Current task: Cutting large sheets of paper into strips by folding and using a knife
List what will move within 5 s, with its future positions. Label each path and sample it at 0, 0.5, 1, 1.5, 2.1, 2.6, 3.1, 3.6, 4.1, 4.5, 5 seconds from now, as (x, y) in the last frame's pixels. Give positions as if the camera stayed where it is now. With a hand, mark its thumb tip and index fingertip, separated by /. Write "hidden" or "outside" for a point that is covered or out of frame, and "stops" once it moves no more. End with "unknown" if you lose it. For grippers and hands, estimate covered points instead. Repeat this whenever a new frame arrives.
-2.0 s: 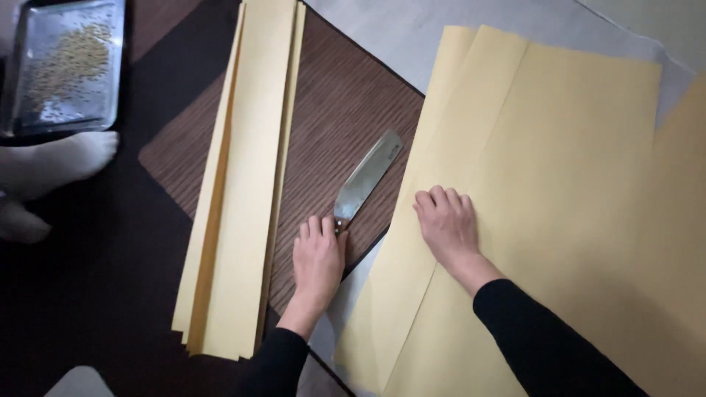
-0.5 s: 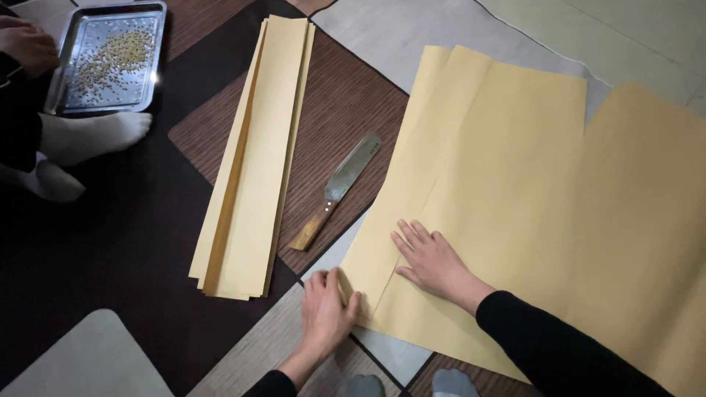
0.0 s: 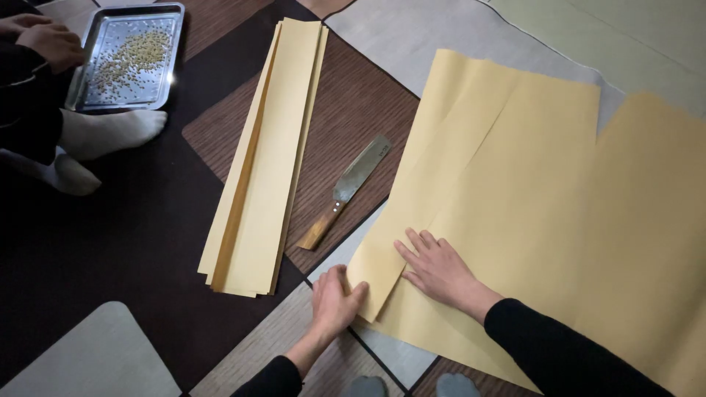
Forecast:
long yellow paper strip: (434, 185) (440, 189) (432, 190) (417, 196) (308, 196) (281, 166) (279, 170) (281, 188) stops
large yellow paper sheet: (502, 215) (502, 215) (502, 215) (502, 215) (502, 215) (502, 215) (502, 215) (502, 222) (475, 202) (475, 211) (474, 216)
left hand: (362, 287)/(342, 271) (366, 279)/(348, 275) (341, 267)/(346, 262) (318, 293)/(325, 284) (239, 339)/(241, 333) (226, 302)/(227, 297) (239, 267)/(214, 258) (401, 277)/(378, 242) (387, 290)/(386, 257) (421, 327)/(409, 287) (382, 299)/(396, 272)
right hand: (405, 272)/(400, 239) (404, 272)/(399, 241) (414, 239)/(428, 241) (429, 199)/(440, 188) (320, 182)/(327, 158) (303, 221)/(304, 213) (410, 204)/(400, 197) (451, 301)/(453, 265) (422, 280)/(424, 242) (427, 250)/(431, 268) (428, 272)/(438, 277)

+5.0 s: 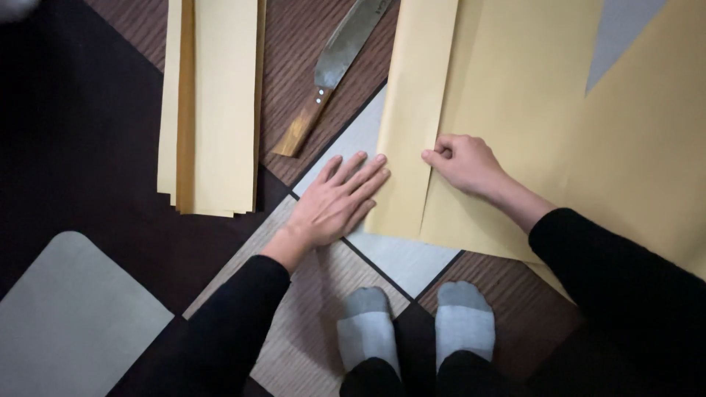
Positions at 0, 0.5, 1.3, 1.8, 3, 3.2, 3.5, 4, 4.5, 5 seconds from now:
left hand: (373, 200)/(388, 167) (378, 212)/(388, 170) (377, 214)/(389, 172) (378, 216)/(390, 173) (376, 221)/(383, 180) (377, 222)/(384, 179) (375, 223)/(385, 183) (376, 222)/(386, 183) (375, 222)/(385, 183) (377, 195)/(387, 161)
right hand: (426, 158)/(437, 163) (429, 165)/(441, 168) (431, 167)/(444, 172) (431, 168)/(443, 173) (379, 184)/(371, 165) (384, 152)/(375, 134) (386, 163)/(377, 134) (393, 130)/(382, 106) (392, 165)/(376, 143) (393, 150)/(379, 125)

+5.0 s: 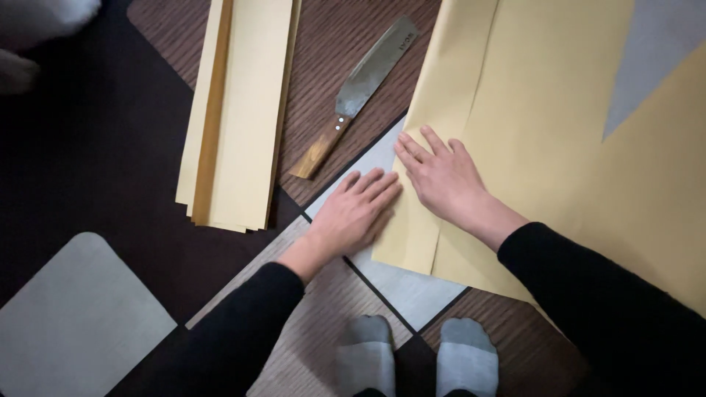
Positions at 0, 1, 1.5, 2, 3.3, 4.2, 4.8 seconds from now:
large yellow paper sheet: (518, 110) (517, 114) (517, 112) (513, 108) (509, 101) (508, 95) (515, 90)
left hand: (390, 213)/(402, 180) (362, 298)/(377, 267) (368, 297)/(381, 268) (378, 216)/(395, 181) (378, 213)/(395, 180) (374, 211)/(390, 179) (410, 117)/(421, 77)
right hand: (409, 169)/(396, 144) (412, 182)/(399, 148) (406, 191)/(397, 156) (405, 177)/(388, 153) (404, 156)/(392, 127) (414, 84)/(409, 51) (421, 67)/(415, 38)

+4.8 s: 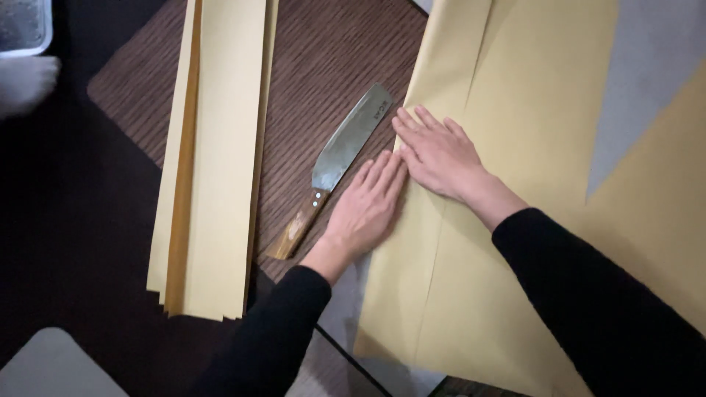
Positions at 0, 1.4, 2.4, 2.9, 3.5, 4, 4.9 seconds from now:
left hand: (399, 199)/(406, 161) (408, 196)/(416, 160) (411, 195)/(415, 156) stops
right hand: (405, 150)/(397, 121) (415, 93)/(417, 60) (418, 78)/(426, 43) (432, 7)/outside (413, 64)/(431, 30) outside outside

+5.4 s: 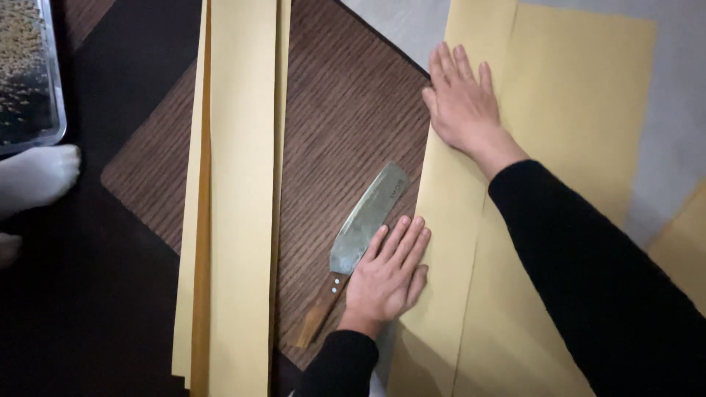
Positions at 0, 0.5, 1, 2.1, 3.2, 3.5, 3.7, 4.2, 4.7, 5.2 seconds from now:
wooden-handled knife: (345, 257) (345, 257) (345, 257) (345, 257) (341, 261) (333, 304) (333, 370) outside outside outside
large yellow paper sheet: (518, 237) (533, 270) (538, 316) (537, 305) (532, 325) stops
left hand: (425, 267)/(424, 226) (424, 283)/(425, 244) (425, 302)/(421, 263) (400, 366)/(401, 328) (341, 329)/(329, 289) (336, 366)/(315, 318) outside/(312, 393) outside outside outside
right hand: (426, 89)/(434, 51) (414, 195)/(415, 154) (407, 266)/(405, 225) (408, 346)/(400, 302) (414, 346)/(411, 294) (411, 350)/(401, 310) (410, 345)/(401, 311) (409, 350)/(402, 306) (408, 356)/(400, 307) (411, 353)/(406, 302)

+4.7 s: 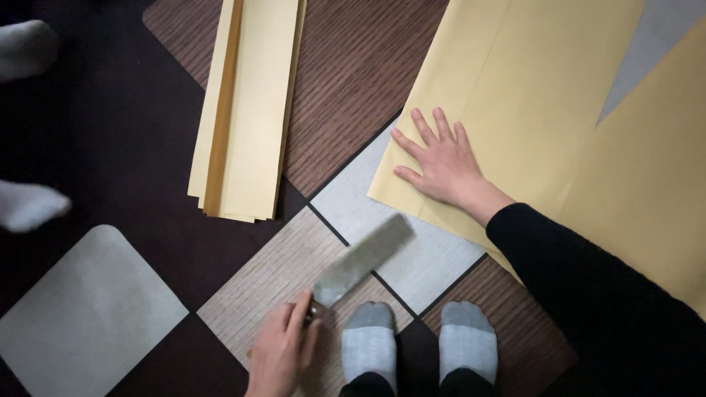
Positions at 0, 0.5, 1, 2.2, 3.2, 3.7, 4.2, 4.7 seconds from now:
wooden-handled knife: (329, 289) (357, 278) (348, 266) (340, 260) (342, 247) (345, 238) (344, 258) (344, 255)
large yellow paper sheet: (514, 79) (514, 79) (514, 79) (514, 79) (514, 79) (502, 88) (503, 104) (502, 108)
left hand: (317, 322)/(310, 287) (345, 307)/(334, 284) (345, 294)/(331, 275) (340, 291)/(324, 271) (343, 278)/(326, 259) (344, 269)/(329, 250) (344, 288)/(328, 269) (343, 287)/(327, 267)
right hand: (397, 169)/(396, 131) (400, 166)/(402, 127) (398, 168)/(402, 128) (397, 172)/(404, 131) (399, 174)/(408, 131) (398, 175)/(408, 131) (394, 194)/(404, 150) (396, 200)/(406, 153)

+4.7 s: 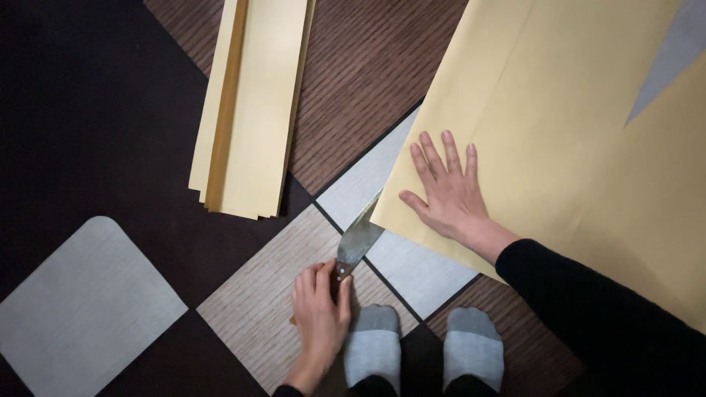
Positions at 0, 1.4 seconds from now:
wooden-handled knife: (351, 248) (356, 229)
left hand: (349, 280)/(333, 259) (353, 259)/(338, 241)

